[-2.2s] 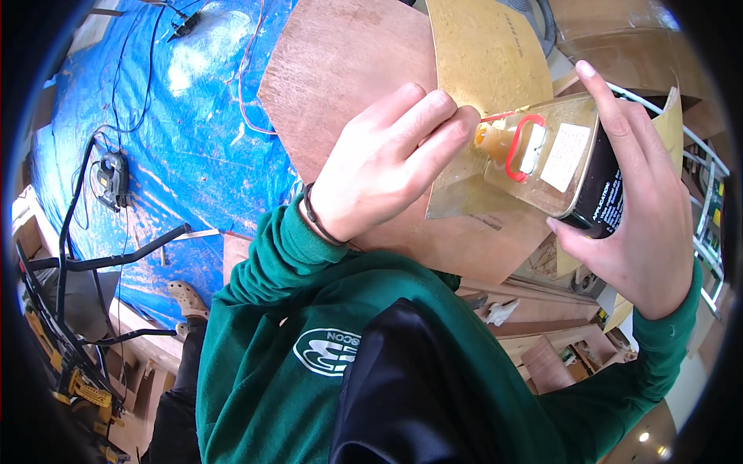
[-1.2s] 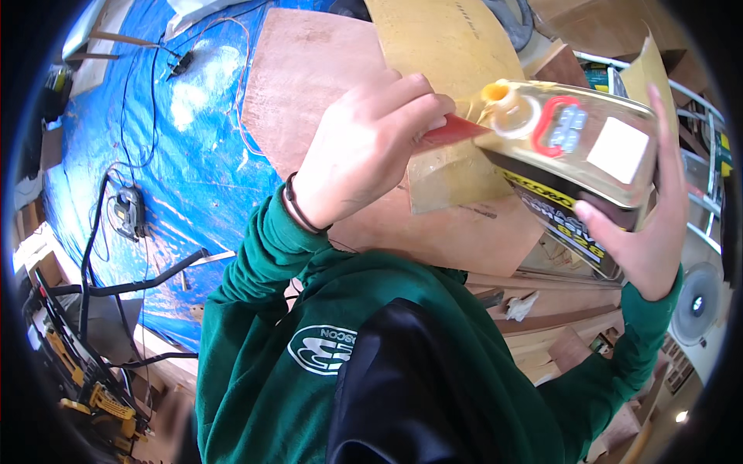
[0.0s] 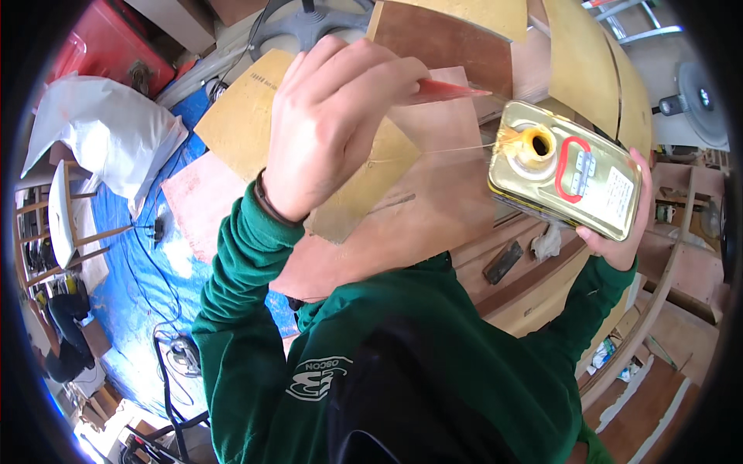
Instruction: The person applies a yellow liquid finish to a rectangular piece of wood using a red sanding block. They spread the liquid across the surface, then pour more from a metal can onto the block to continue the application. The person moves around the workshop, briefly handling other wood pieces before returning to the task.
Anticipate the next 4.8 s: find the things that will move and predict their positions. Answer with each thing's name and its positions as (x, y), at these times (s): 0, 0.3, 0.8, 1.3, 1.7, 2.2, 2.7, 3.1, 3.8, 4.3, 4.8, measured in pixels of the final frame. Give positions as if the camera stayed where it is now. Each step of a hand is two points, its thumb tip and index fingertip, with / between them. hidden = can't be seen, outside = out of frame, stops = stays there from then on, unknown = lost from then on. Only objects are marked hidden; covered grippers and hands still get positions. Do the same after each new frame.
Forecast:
black and gold contact adhesive can: (563, 172) (555, 160) (550, 147) (573, 172) (581, 197) (571, 184) (538, 185) (518, 191) (504, 200) stops
red plastic glue spreader: (441, 90) (468, 82) (437, 87) (219, 154) (419, 69) (347, 49) (235, 136) (232, 131) (313, 167) (425, 110) (392, 141)
yellow KEDING veneer sheet: (290, 151) (290, 151) (290, 151) (290, 151) (290, 151) (290, 151) (290, 151) (290, 151) (290, 151) (290, 151) (253, 172)
left hand: (382, 94)/(415, 71) (417, 80)/(449, 58) (417, 44)/(427, 35) (177, 129)/(193, 116) (382, 62)/(398, 43) (306, 31)/(323, 12) (192, 146)/(199, 131) (188, 152)/(194, 138) (300, 211)/(297, 205) (253, 216)/(254, 208) (263, 190)/(251, 201)
right hand: (582, 224)/(631, 149) (579, 218)/(625, 126) (583, 206)/(627, 104) (597, 209)/(646, 167) (585, 236)/(637, 199) (582, 221)/(630, 202) (544, 193)/(574, 206) (524, 199)/(550, 218) (542, 210)/(544, 208) (433, 118)/(431, 104) (393, 152)/(398, 139)

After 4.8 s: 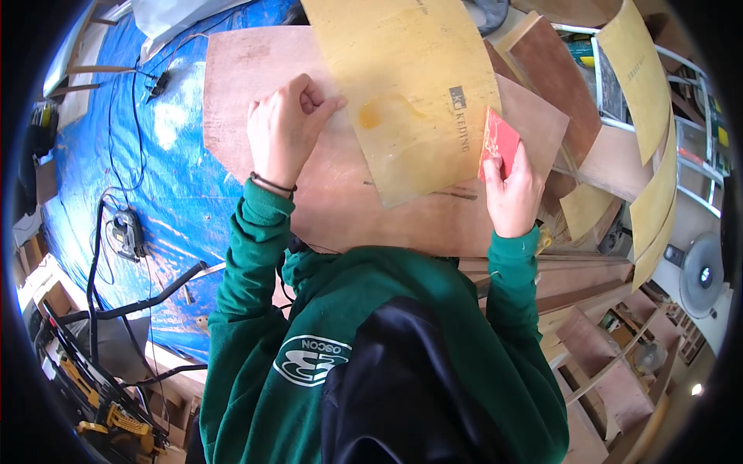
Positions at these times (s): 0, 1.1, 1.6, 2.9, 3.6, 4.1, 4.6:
red plastic glue spreader: (498, 145) (421, 79) (403, 113) (427, 198) (427, 201) (429, 196) (455, 170)
yellow KEDING veneer sheet: (412, 93) (418, 91) (415, 88) (422, 114) stops
left hand: (338, 103)/(315, 107) (348, 95)/(325, 76) (346, 79)/(321, 77) (340, 87)/(319, 82) (339, 87)/(320, 82) (340, 86)/(320, 80) (344, 84)/(325, 77)
right hand: (492, 155)/(503, 147) (453, 91)/(430, 73) (432, 131)/(408, 112) (444, 213)/(419, 197) (443, 218)/(421, 204) (446, 211)/(426, 194) (459, 184)/(453, 166)

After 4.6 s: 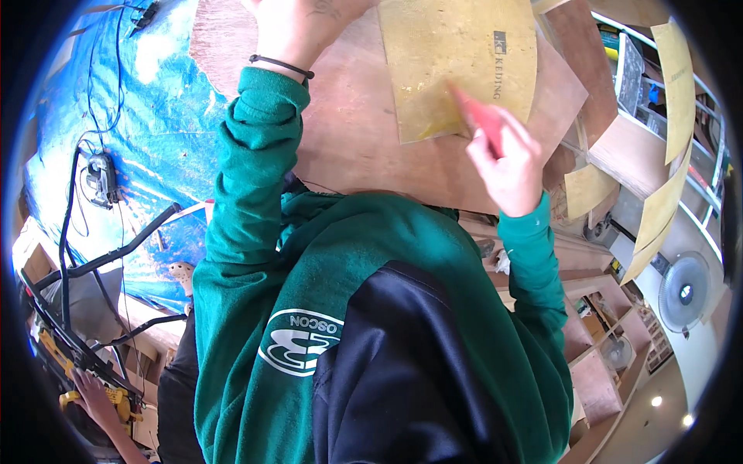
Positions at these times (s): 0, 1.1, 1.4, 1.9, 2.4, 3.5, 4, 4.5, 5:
red plastic glue spreader: (478, 116) (482, 125) (452, 113) (518, 27) outside (445, 20) (407, 63) (423, 40) (502, 84)
yellow KEDING veneer sheet: (459, 49) (457, 51) (457, 44) (452, 41) (448, 36) (462, 11) (458, 14) (462, 25) (456, 46)
right hand: (480, 133)/(478, 111) (482, 136)/(489, 128) (452, 118)/(464, 101) (524, 33)/(521, 10) (456, 10)/outside (463, 49)/(452, 19) (440, 75)/(414, 48) (464, 67)/(435, 40) (535, 110)/(513, 89)

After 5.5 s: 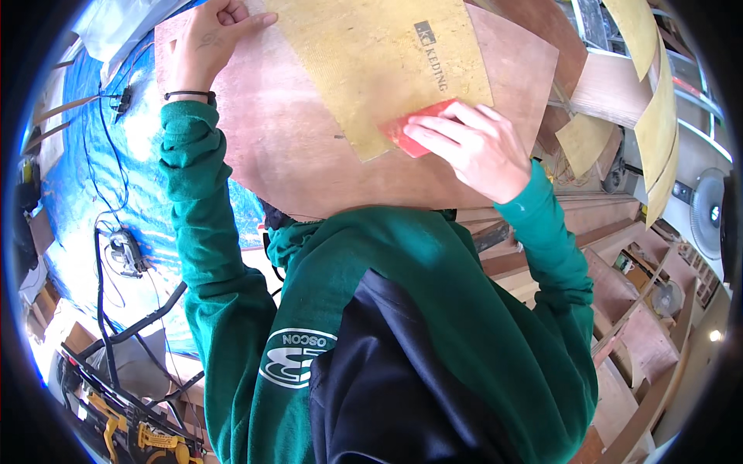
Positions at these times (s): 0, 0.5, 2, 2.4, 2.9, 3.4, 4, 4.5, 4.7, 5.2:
red plastic glue spreader: (416, 129) (403, 145) (471, 85) (467, 46) outside (502, 46) (451, 86) (419, 133) (413, 168) (403, 158)
yellow KEDING veneer sheet: (377, 52) (382, 53) (360, 41) (359, 22) (373, 22) (369, 24) (380, 41) (381, 47) stops
left hand: (268, 17)/(230, 31) (272, 16)/(241, 25) (268, 22)/(235, 33) (274, 24)/(242, 30) (279, 24)/(248, 31) (279, 26)/(247, 30) (280, 15)/(241, 27) (276, 16)/(246, 23) stops
right hand: (445, 140)/(418, 130) (421, 171)/(395, 158) (482, 97)/(487, 80) (478, 31)/(482, 8) outside (508, 41)/(483, 16) (457, 94)/(434, 67) (438, 154)/(420, 133) (417, 189)/(396, 172) (412, 189)/(386, 176)

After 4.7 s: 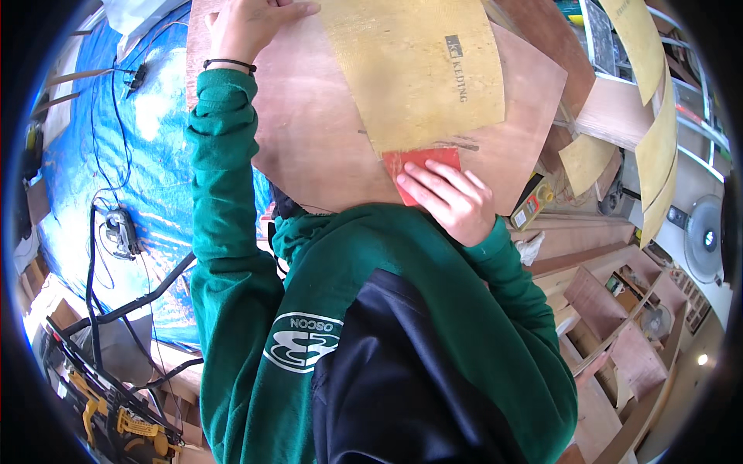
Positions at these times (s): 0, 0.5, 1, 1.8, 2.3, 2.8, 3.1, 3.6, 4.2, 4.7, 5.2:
black and gold contact adhesive can: (532, 202) (532, 202) (532, 202) (532, 202) (532, 202) (526, 200) (571, 241) (560, 257) (556, 265) (582, 270) (582, 270)
red plastic glue spreader: (421, 173) (413, 163) (406, 155) (535, 189) (530, 193) (530, 193) (574, 249) (571, 278) (575, 287) hidden hidden
yellow KEDING veneer sheet: (412, 56) (412, 54) (405, 49) (354, 30) (351, 20) (357, 13) (356, 14) (362, 17) (358, 30) (353, 25) (425, 1)
left hand: (313, 6)/(282, 10) (312, 4)/(280, 7) (305, 7)/(274, 11) (270, 9)/(246, 16) outside/(242, 9) outside/(240, 2) outside/(239, 5) outside/(243, 6) (275, 8)/(253, 13) (273, 7)/(269, 10) outside
right hand: (429, 191)/(410, 173) (424, 190)/(400, 176) (414, 186)/(393, 167) (539, 210)/(551, 202) (529, 206)/(560, 215) (511, 202)/(532, 223) (556, 244)/(564, 268) (555, 266)/(554, 289) (569, 274)/(567, 300) outside outside

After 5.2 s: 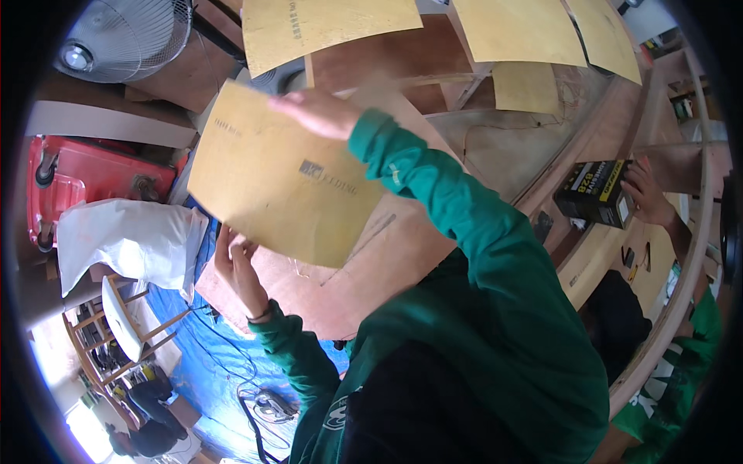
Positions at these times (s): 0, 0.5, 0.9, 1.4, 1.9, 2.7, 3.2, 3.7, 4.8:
yellow KEDING veneer sheet: (284, 174) (400, 93) (416, 83) (405, 71) (405, 71) (405, 71) (405, 71) (405, 71) hidden
pinkish plywood board: (360, 244) (360, 244) (360, 244) (360, 244) (360, 244) (273, 261) (211, 299) (149, 258) (121, 276)
left hand: (233, 243)/(228, 222) (319, 60)/(317, 49) (334, 53)/(327, 47) (292, 60)/(283, 54) (197, 343)/(200, 344) (146, 355)/(148, 347) (159, 404)/(173, 402) (184, 375)/(193, 372) (408, 355)/(414, 343)
right hand: (269, 100)/(283, 118) (455, 16)/(446, 24) (462, 6)/(447, 11) (447, 17)/(467, 9) (460, 142)/(456, 136) (356, 194)/(357, 178) (256, 207)/(251, 199) (133, 216)/(133, 206) (96, 255)/(93, 242)

